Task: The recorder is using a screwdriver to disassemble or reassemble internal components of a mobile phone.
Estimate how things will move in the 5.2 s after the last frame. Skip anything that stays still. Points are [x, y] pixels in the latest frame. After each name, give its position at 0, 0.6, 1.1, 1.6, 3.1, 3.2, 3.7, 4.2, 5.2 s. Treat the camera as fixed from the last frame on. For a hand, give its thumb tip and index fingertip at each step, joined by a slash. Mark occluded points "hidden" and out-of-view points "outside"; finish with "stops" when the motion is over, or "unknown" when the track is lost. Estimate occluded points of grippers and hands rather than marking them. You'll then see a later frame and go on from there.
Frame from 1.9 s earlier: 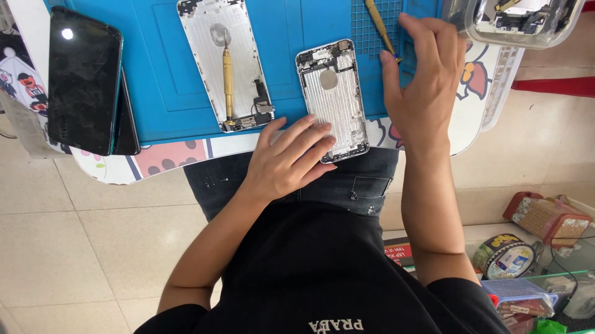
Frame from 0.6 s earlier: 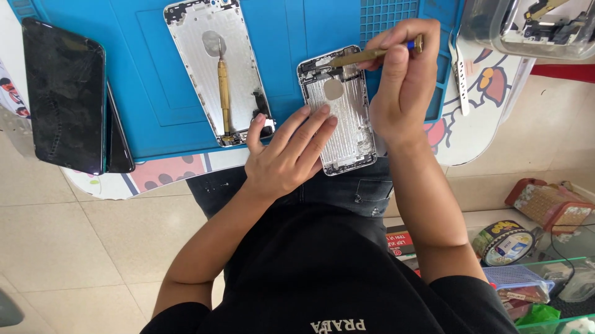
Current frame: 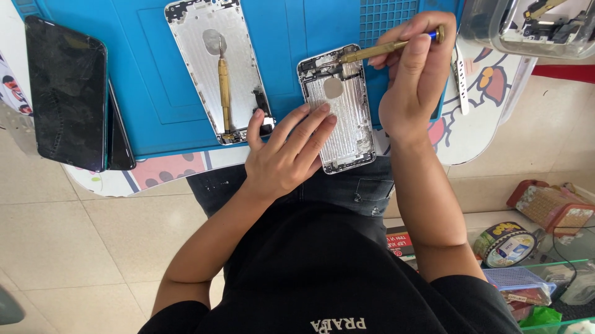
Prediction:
gold screwdriver with blue band: [383, 49] [374, 60] [360, 88] [402, 33] [384, 28] stops
left hand: [314, 139]/[332, 118] [321, 157]/[314, 132] [314, 115]/[301, 108] [297, 155]/[274, 147] [316, 120]/[309, 104] [318, 120]/[314, 101] [316, 15]/[305, 10] outside [327, 170]/[332, 160]
right hand: [420, 38]/[405, 41] [414, 51]/[398, 51] [401, 75]/[387, 72] [400, 62]/[397, 56] [342, 113]/[345, 108] [343, 113]/[346, 108] [388, 142]/[388, 104] [365, 166]/[384, 138] [370, 165]/[367, 159]

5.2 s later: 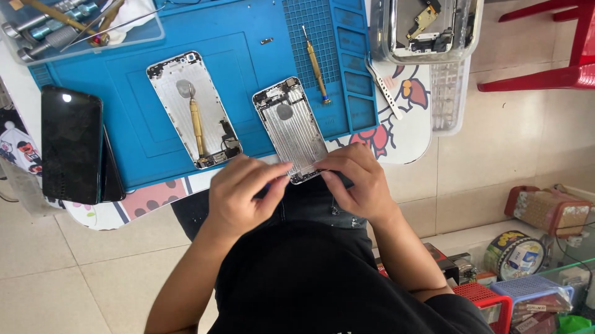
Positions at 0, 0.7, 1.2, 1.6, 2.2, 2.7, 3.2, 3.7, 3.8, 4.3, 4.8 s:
gold screwdriver: [197, 125] [205, 124] [286, 166] [313, 88] [313, 91] [311, 94] [304, 98] [284, 100] hidden hidden hidden
silver phone housing with round cutout: [291, 130] [291, 130] [291, 130] [302, 134] [300, 132] [300, 132] [301, 132] [300, 137] stops
left hand: [287, 174]/[288, 163] [211, 142]/[197, 156] [291, 189]/[283, 190] [298, 166]/[308, 145] [323, 168]/[306, 130] [330, 170]/[304, 132] [330, 172]/[307, 135] [327, 176]/[304, 134] [327, 177]/[305, 135] stops
right hand: [328, 169]/[323, 163] [309, 172]/[302, 166] [279, 155]/[270, 145] [295, 84]/[288, 98] [292, 87]/[297, 91] [291, 89]/[298, 90] [277, 95]/[286, 92] [263, 108]/[287, 96] [261, 107]/[287, 95] [268, 119]/[269, 96] [276, 120]/[270, 92]

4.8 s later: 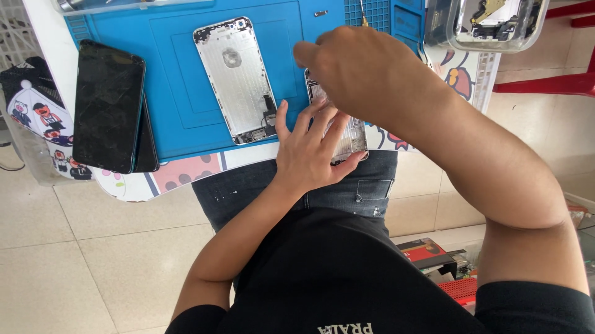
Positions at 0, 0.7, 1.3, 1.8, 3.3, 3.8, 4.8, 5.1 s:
gold screwdriver: hidden [325, 75] [371, 72] [362, 76] [377, 54] [375, 54] [384, 41] [356, 42]
left hand: [363, 154]/[347, 111] [362, 153]/[347, 111] [332, 120]/[324, 107] [314, 92]/[307, 87] outside outside [343, 123]/[346, 97] [347, 138]/[346, 103]
right hand: [324, 87]/[324, 54] [336, 80]/[338, 65] [366, 77]/[370, 67] [361, 79]/[363, 69] [373, 55]/[379, 47] [373, 55]/[379, 48] [382, 40]/[377, 40] [349, 36]/[349, 36]

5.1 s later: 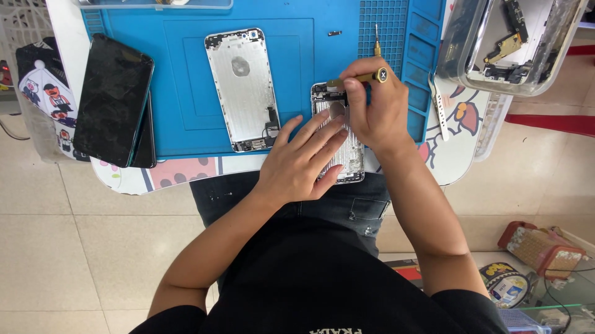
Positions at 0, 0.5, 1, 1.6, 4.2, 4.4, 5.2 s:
gold screwdriver: [358, 79] [351, 91] [336, 94] [319, 98] [390, 84] [389, 85] [386, 87]
right hand: [352, 73]/[352, 73] [335, 87]/[343, 84] [311, 95]/[327, 80] [319, 105]/[318, 80] [396, 78]/[394, 76] [394, 78]/[392, 76] [390, 80]/[389, 78]

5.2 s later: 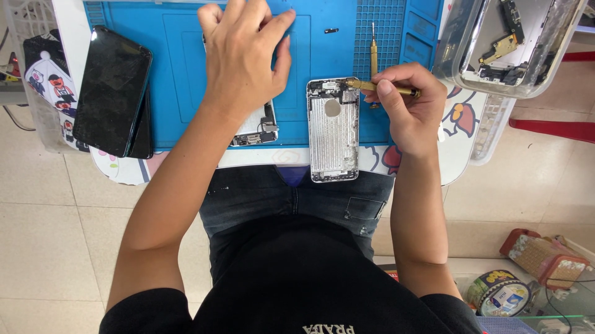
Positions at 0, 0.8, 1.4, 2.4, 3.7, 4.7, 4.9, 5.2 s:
gold screwdriver: [377, 88] [397, 67] [383, 74] [375, 79] [320, 99] [316, 97] [318, 97] [323, 99]
silver phone housing with round cutout: [333, 129] [333, 129] [333, 129] [333, 129] [329, 138] stops
left hand: [276, 41]/[287, 21] [288, 57]/[292, 28] [293, 49]/[292, 7] [295, 48]/[292, 1] [314, 147]/[316, 129] stops
right hand: [381, 81]/[381, 80] [412, 68]/[405, 59] [396, 73]/[390, 66] [388, 77]/[383, 72] [318, 101]/[324, 91] stops

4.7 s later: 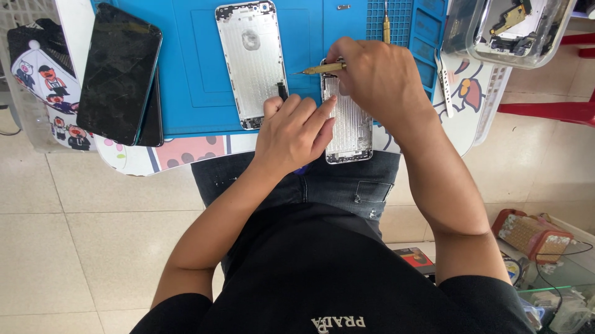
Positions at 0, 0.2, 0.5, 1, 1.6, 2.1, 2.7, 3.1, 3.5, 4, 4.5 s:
gold screwdriver: [333, 67] [336, 66] [342, 67] [339, 65] hidden hidden [364, 21] [381, 68] [381, 100] [385, 99] [385, 158]
silver phone housing with round cutout: [347, 110] [345, 110] [345, 110] [345, 110] [347, 109] [348, 108] [346, 106] [343, 106] [344, 106] [345, 108] [343, 142]
left hand: [331, 119]/[333, 99] [331, 119]/[333, 99] [330, 118]/[332, 99] [330, 119]/[333, 100] [331, 120]/[334, 100] [331, 119]/[333, 98] [331, 117]/[334, 97] [327, 115]/[332, 90] [325, 115]/[327, 80] [331, 121]/[315, 73] [330, 125]/[317, 76]

